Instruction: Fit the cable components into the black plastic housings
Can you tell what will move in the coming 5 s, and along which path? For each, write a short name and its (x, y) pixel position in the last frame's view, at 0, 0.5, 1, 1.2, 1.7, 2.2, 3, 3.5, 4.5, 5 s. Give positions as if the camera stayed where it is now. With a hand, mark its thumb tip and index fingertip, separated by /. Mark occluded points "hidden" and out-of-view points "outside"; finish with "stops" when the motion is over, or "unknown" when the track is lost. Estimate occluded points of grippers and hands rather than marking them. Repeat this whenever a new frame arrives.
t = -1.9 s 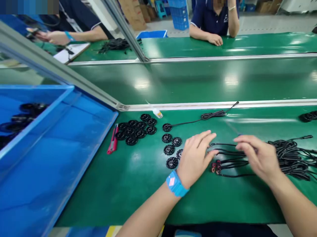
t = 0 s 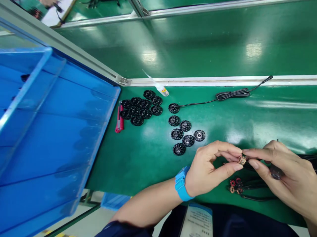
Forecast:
small dark-handled screwdriver: (276, 171) (277, 172) (277, 174) (275, 177) (279, 186) (297, 157) (305, 151) (283, 144) (279, 145) hidden
black cable with copper coil: (243, 159) (244, 162) (244, 162) (244, 162) (242, 162) (276, 155) (279, 142) (235, 148) (235, 148) (246, 153)
round black plastic housing: (200, 136) (200, 136) (200, 136) (200, 136) (200, 136) (211, 140) (231, 146) (233, 149) (237, 146) (235, 149)
left hand: (245, 169)/(243, 157) (246, 169)/(244, 167) (247, 172)/(241, 168) (246, 170)/(240, 166) (243, 169)/(226, 153) (220, 150)/(215, 134) (230, 154)/(231, 142) (232, 155)/(236, 143) (234, 153)/(235, 146) (234, 155)/(232, 146)
right hand: (253, 162)/(243, 156) (252, 164)/(245, 159) (253, 165)/(249, 165) (253, 166)/(251, 165) (252, 163)/(245, 158) (272, 154)/(271, 153) (275, 144)/(274, 144) (243, 153)/(238, 148) (242, 162)/(234, 151) unknown

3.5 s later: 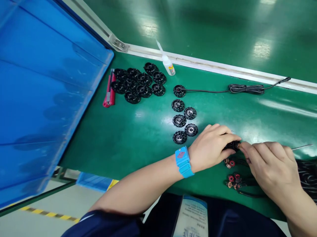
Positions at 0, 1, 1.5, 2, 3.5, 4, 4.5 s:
small dark-handled screwdriver: (294, 149) (291, 149) hidden hidden hidden (308, 165) (299, 153)
black cable with copper coil: (239, 145) (239, 145) (252, 153) (251, 154) (260, 143) (267, 131) (267, 131)
round black plastic housing: (233, 145) (237, 144) (236, 145) (236, 145) (237, 130) (248, 113) (248, 113)
left hand: (233, 152)/(240, 140) (236, 150)/(239, 143) (236, 152)/(237, 142) (235, 151)/(237, 141) (230, 137)/(238, 129) (227, 159)/(227, 154) (226, 152)/(229, 152)
right hand: (248, 151)/(243, 146) (246, 160)/(238, 147) unknown

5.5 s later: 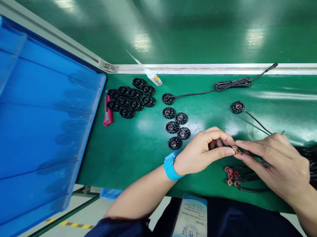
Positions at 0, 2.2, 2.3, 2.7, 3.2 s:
small dark-handled screwdriver: (266, 163) hidden (271, 160) (250, 163) (282, 140)
black cable with copper coil: (237, 150) hidden (247, 150) (231, 150) (234, 149)
round black plastic housing: (184, 134) (202, 136) (210, 138) (223, 148) (234, 147)
left hand: (236, 152)/(235, 148) (203, 143)/(197, 136) (212, 148)/(202, 138) (220, 156)/(222, 143) (235, 157)/(229, 144)

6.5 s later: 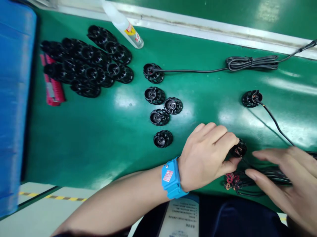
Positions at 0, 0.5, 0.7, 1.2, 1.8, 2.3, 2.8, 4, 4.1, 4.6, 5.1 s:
small dark-handled screwdriver: hidden (276, 184) (282, 185) (285, 187) (294, 155) outside outside outside outside outside outside
black cable with copper coil: (243, 157) (245, 163) (247, 165) (250, 167) (238, 144) (276, 166) outside (308, 222) (308, 221) (305, 219) (304, 220)
round black plastic housing: (238, 149) (241, 154) (240, 157) (243, 160) (223, 141) (233, 92) stops
left hand: (238, 152)/(233, 146) (235, 154)/(234, 152) (241, 165)/(239, 156) (245, 172)/(236, 156) (236, 159)/(233, 145) (248, 160)/(250, 130) unknown
right hand: (256, 171)/(258, 163) (250, 173)/(253, 176) (255, 175)/(257, 179) (256, 176)/(258, 177) (243, 151)/(240, 151) (294, 180)/(285, 176) outside outside outside outside (306, 229)/outside

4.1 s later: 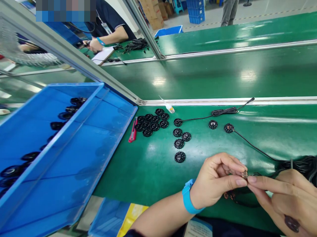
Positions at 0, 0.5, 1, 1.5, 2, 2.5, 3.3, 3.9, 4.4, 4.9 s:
small dark-handled screwdriver: (291, 222) (287, 217) (284, 213) (284, 206) (281, 207) (291, 209) (296, 174) (285, 169) (285, 171) (273, 174)
black cable with copper coil: (245, 175) (244, 174) (242, 173) (242, 173) (241, 173) (241, 173) (235, 159) (250, 153) (251, 154) (243, 160)
left hand: (253, 188)/(237, 176) (250, 187)/(239, 178) (249, 183)/(239, 176) (249, 185)/(237, 175) (248, 184)/(237, 175) (246, 182)/(236, 173) (238, 164)/(230, 159) (222, 165)/(230, 153) (223, 148)/(232, 144) (212, 77)/(211, 81)
right hand: (257, 187)/(261, 206) (257, 192)/(259, 207) (253, 187)/(267, 211) (251, 180)/(272, 207) (250, 183)/(272, 211) (251, 181)/(277, 210) (256, 171)/(254, 156) (260, 159)/(259, 156) (261, 162)/(257, 156) (252, 166)/(247, 161)

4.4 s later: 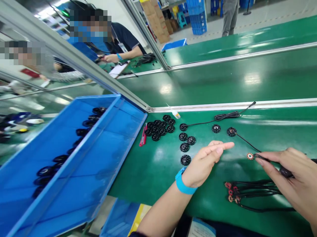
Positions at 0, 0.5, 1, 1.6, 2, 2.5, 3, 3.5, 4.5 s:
small dark-handled screwdriver: (285, 172) (273, 174) (269, 172) (267, 172) (262, 179) (263, 189) (259, 176) (263, 179) (266, 150)
black cable with copper coil: (252, 156) (244, 162) (241, 159) (237, 163) (235, 167) (235, 168) (235, 166) (235, 165) (296, 134)
left hand: (225, 150)/(234, 146) (214, 85)/(213, 88) (220, 104)/(219, 102) (236, 168)/(234, 161) (235, 170)/(235, 165) (236, 168)/(236, 168) (236, 169)/(234, 165) (238, 170)/(232, 165) (222, 140)/(224, 127)
right hand: (262, 163)/(258, 157) (253, 167)/(248, 162) (251, 163)/(246, 159) (247, 166)/(243, 161) (243, 172)/(234, 160) (248, 175)/(239, 169) (243, 168)/(239, 166) (244, 168)/(236, 162) (289, 134)/(295, 144)

